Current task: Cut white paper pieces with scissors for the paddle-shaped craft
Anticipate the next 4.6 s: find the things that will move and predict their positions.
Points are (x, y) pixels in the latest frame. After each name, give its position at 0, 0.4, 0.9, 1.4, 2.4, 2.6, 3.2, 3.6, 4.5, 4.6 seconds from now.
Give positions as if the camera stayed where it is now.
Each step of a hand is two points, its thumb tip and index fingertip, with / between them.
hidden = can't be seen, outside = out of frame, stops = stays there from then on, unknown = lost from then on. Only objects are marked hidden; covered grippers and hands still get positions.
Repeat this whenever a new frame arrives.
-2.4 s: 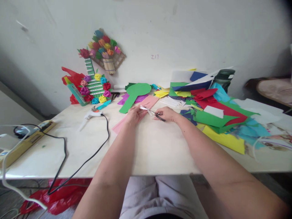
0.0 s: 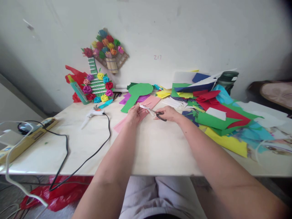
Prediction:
black-handled scissors: (155, 113) (155, 113) (154, 113) (154, 113) (154, 112) (154, 112) (153, 112) (153, 112) (155, 109) (157, 106)
right hand: (155, 118)/(155, 115) (154, 118)/(155, 115) (155, 119)/(155, 115) (155, 118)/(155, 114) (155, 117)/(154, 113) (155, 117)/(154, 113) (154, 117)/(154, 113) (154, 117)/(153, 114) (152, 114)/(153, 112) (153, 111)/(153, 110)

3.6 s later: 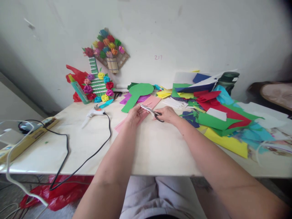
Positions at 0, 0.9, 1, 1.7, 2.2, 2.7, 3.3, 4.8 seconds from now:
black-handled scissors: (154, 112) (155, 109) (157, 106) (158, 104) (161, 103) (160, 104) (156, 111) (155, 112)
small folded white paper piece: (145, 107) (147, 108) (147, 108) (151, 107) (151, 107) (151, 108) (147, 106) (145, 107)
left hand: (141, 106)/(143, 105) (143, 106)/(146, 105) (144, 105)/(146, 105) (146, 103)/(149, 105) (147, 106)/(149, 104) (147, 106)/(149, 106) (144, 105)/(144, 104) (142, 104)/(142, 104)
right hand: (155, 117)/(154, 114) (153, 114)/(154, 112) (153, 111)/(154, 110) (153, 109)/(155, 105) (155, 106)/(157, 103) (154, 108)/(156, 104) (156, 117)/(155, 114) (155, 118)/(157, 115)

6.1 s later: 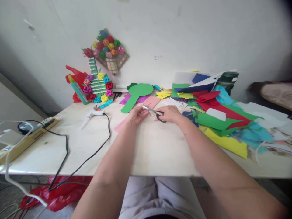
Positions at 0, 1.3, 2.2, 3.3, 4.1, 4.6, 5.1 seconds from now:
black-handled scissors: (156, 112) (156, 111) (157, 107) (158, 106) (160, 104) stops
small folded white paper piece: (146, 108) (146, 108) (148, 110) (151, 111) stops
left hand: (143, 108)/(145, 106) (142, 107)/(144, 105) (145, 106)/(145, 107) (148, 106)/(148, 107) stops
right hand: (156, 118)/(156, 113) (157, 117)/(156, 113) (155, 114)/(155, 111) (154, 110)/(155, 108) (156, 109)/(157, 105) (153, 110)/(155, 105) (155, 107)/(157, 105)

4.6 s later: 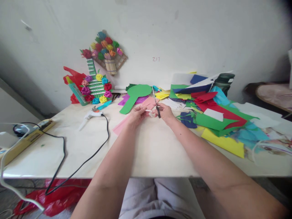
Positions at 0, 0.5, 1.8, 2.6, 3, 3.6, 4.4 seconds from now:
black-handled scissors: (156, 105) (158, 104) (158, 104) (160, 104) (159, 104) (155, 110) (154, 114)
left hand: (147, 108)/(146, 109) (148, 108)/(146, 107) (147, 107)/(148, 110) (148, 109)/(147, 106) (147, 108)/(147, 105) (144, 107)/(143, 105) (141, 106)/(141, 105)
right hand: (152, 111)/(153, 105) (153, 108)/(155, 106) (153, 109)/(155, 106) (154, 109)/(157, 105) (153, 108)/(156, 105) (153, 115)/(155, 112) (153, 118)/(153, 118)

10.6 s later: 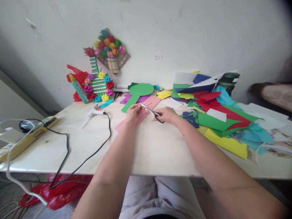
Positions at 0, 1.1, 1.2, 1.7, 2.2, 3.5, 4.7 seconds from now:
black-handled scissors: (154, 113) (153, 112) (153, 112) (153, 112) (154, 112) (153, 112) (159, 105)
left hand: (141, 105)/(141, 105) (140, 105)/(140, 105) (141, 105)/(140, 105) (140, 106)/(141, 105) (142, 107)/(143, 106) (143, 107)/(144, 106) (147, 106)/(147, 106)
right hand: (153, 119)/(155, 116) (153, 118)/(153, 113) (153, 118)/(153, 113) (153, 118)/(153, 114) (154, 118)/(155, 115) (153, 118)/(155, 114) (153, 110)/(155, 106)

